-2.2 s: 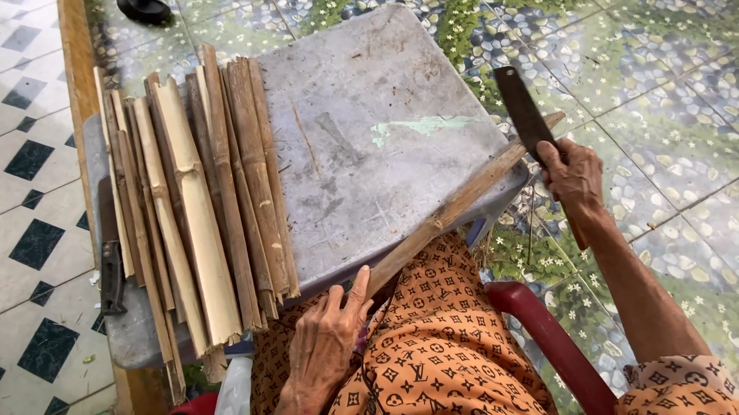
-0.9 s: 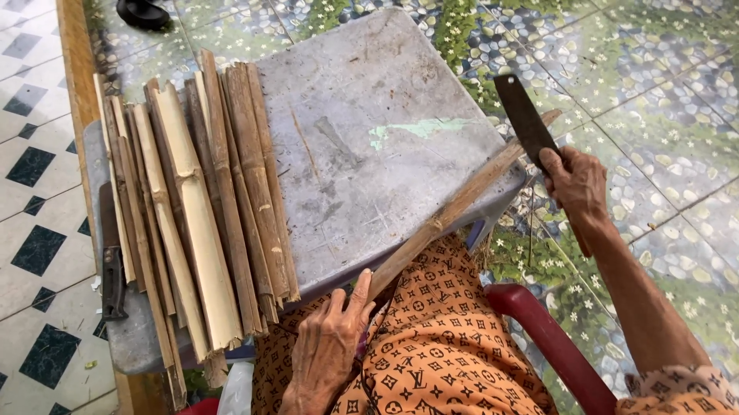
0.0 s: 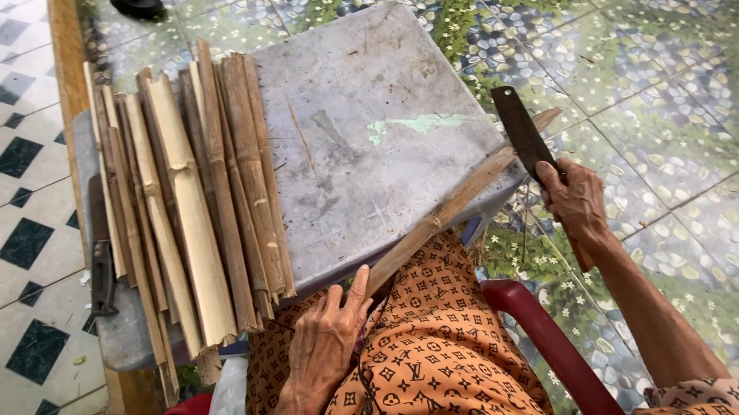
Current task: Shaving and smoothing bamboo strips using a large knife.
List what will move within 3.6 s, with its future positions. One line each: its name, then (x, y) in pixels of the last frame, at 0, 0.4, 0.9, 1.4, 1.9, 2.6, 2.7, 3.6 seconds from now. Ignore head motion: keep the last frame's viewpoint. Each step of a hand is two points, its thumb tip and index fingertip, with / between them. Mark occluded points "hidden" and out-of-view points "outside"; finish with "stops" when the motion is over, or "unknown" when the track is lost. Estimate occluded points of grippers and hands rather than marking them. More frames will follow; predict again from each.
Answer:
large dark cleaver with wooden handle: (540, 165) (536, 180) (536, 181) (520, 201) (552, 163) (526, 179) (546, 166) (547, 140)
right hand: (543, 166)/(542, 181) (536, 182)/(535, 196) (540, 188)/(536, 194) (527, 207)/(521, 216) (552, 164)/(549, 177) (531, 189)/(526, 189) (551, 174)/(545, 175) (552, 146)/(547, 152)

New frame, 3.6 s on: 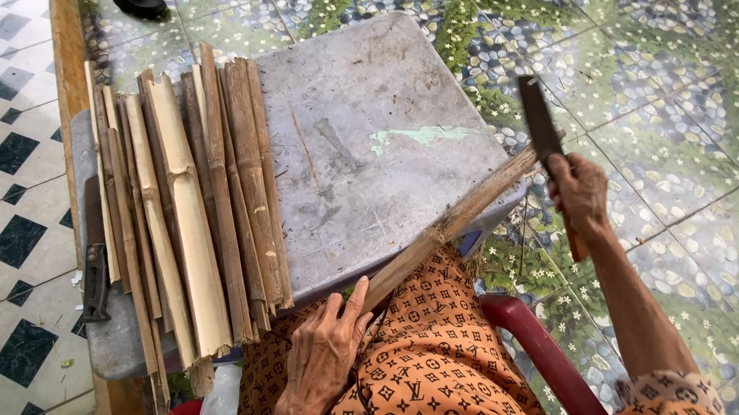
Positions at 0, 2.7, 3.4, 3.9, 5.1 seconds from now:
large dark cleaver with wooden handle: (550, 156) (501, 169) (567, 164) (560, 159) (540, 171)
right hand: (555, 162)/(549, 167) (503, 175)/(504, 165) (570, 165)/(563, 168) (565, 157)/(558, 165) (548, 165)/(540, 171)

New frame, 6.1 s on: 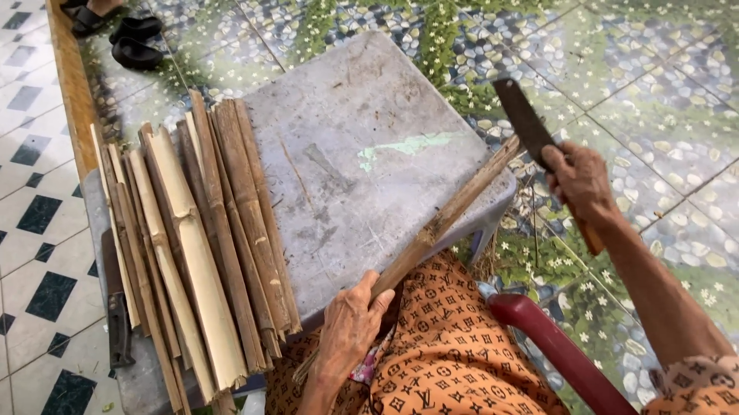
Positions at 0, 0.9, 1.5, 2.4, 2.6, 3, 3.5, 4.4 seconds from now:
large dark cleaver with wooden handle: (545, 156) (545, 160) (541, 181) (548, 173) (545, 177) (527, 203) (553, 178) (556, 184)
brown bamboo strip with pointed tip: (424, 240) (426, 238) (427, 238) (425, 239) (424, 238) (427, 234) (419, 241) (372, 232)
left hand: (393, 289)/(383, 296) (392, 288)/(382, 294) (392, 287)/(383, 287) (392, 290)/(382, 293) (394, 289)/(384, 290) (393, 289)/(383, 291) (385, 296)/(375, 303) (352, 311)/(349, 312)
right hand: (549, 155)/(544, 158) (546, 163)/(540, 165) (545, 180)/(541, 192) (550, 171)/(545, 181) (547, 177)/(546, 193) (531, 205)/(528, 215) (552, 188)/(553, 193) (563, 182)/(569, 191)

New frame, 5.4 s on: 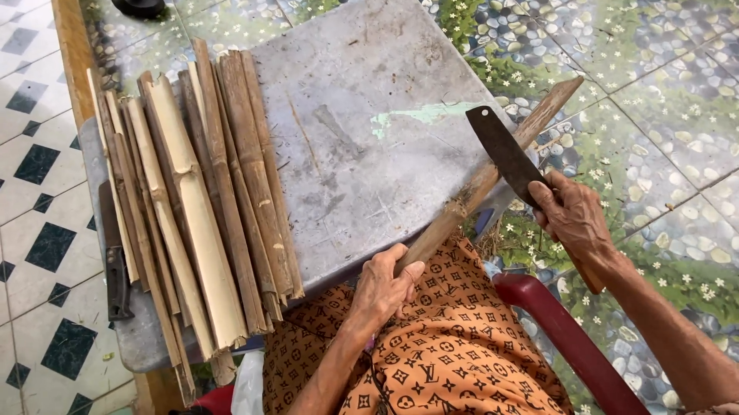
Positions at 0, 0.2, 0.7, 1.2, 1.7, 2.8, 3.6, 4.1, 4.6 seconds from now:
large dark cleaver with wooden handle: (532, 190) (516, 201) (584, 121) (580, 98) (568, 100) (575, 91) (559, 106) (573, 107) (558, 129)
left hand: (421, 266)/(417, 267) (424, 262)/(418, 265) (407, 270)/(405, 230) stops
right hand: (533, 187)/(532, 200) (521, 202)/(515, 211) (585, 118)/(580, 126) (586, 96)/(579, 105) (576, 98)/(572, 106) (578, 91)/(574, 100) (569, 102)/(566, 110) (575, 102)/(573, 110) (564, 128)/(560, 137)

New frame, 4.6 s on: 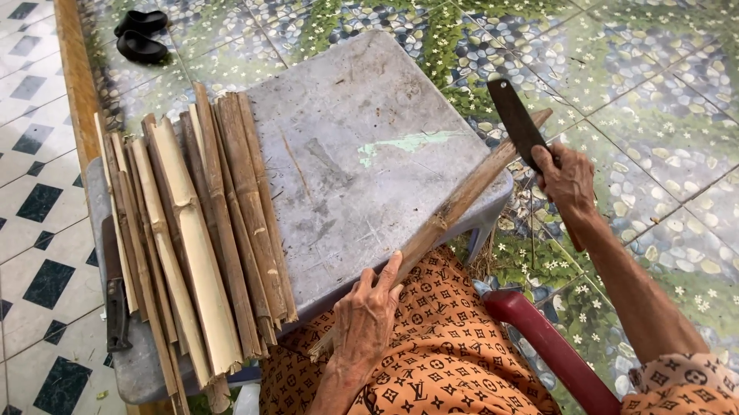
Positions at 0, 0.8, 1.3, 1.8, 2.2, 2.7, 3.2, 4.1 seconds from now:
large dark cleaver with wooden handle: (532, 153) (542, 162) (522, 190) (511, 207) (515, 203) (509, 206) (509, 216) (514, 211)
right hand: (537, 152)/(535, 160) (539, 165)/(534, 167) (524, 191)/(518, 195) (515, 217)/(509, 221) (519, 205)/(515, 211) (509, 207)/(510, 218) (510, 217)/(509, 227) (516, 209)/(512, 216)

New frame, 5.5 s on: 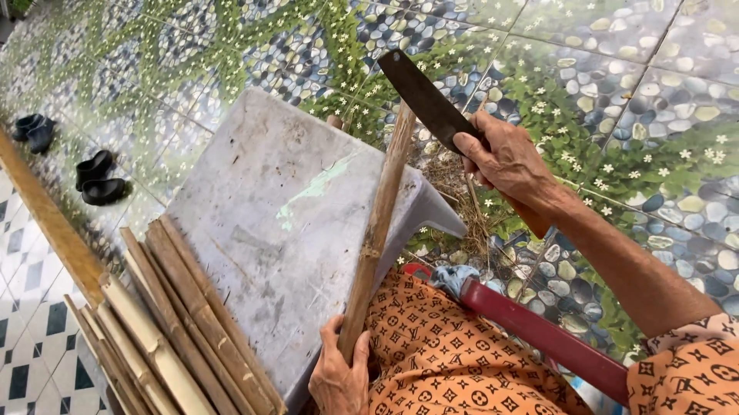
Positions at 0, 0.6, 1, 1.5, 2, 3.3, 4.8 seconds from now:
large dark cleaver with wooden handle: (461, 136) (421, 179) (401, 207) (401, 201) (400, 196) (389, 226) (389, 231)
left hand: (367, 333)/(342, 319) (366, 348)/(350, 341) (359, 359)/(339, 340) stops
right hand: (460, 140)/(465, 148) (427, 180)/(417, 166) (405, 205)/(384, 178) (403, 206)/(384, 174) (402, 200)/(387, 163) (394, 225)/(372, 192) (396, 228)/(375, 197)

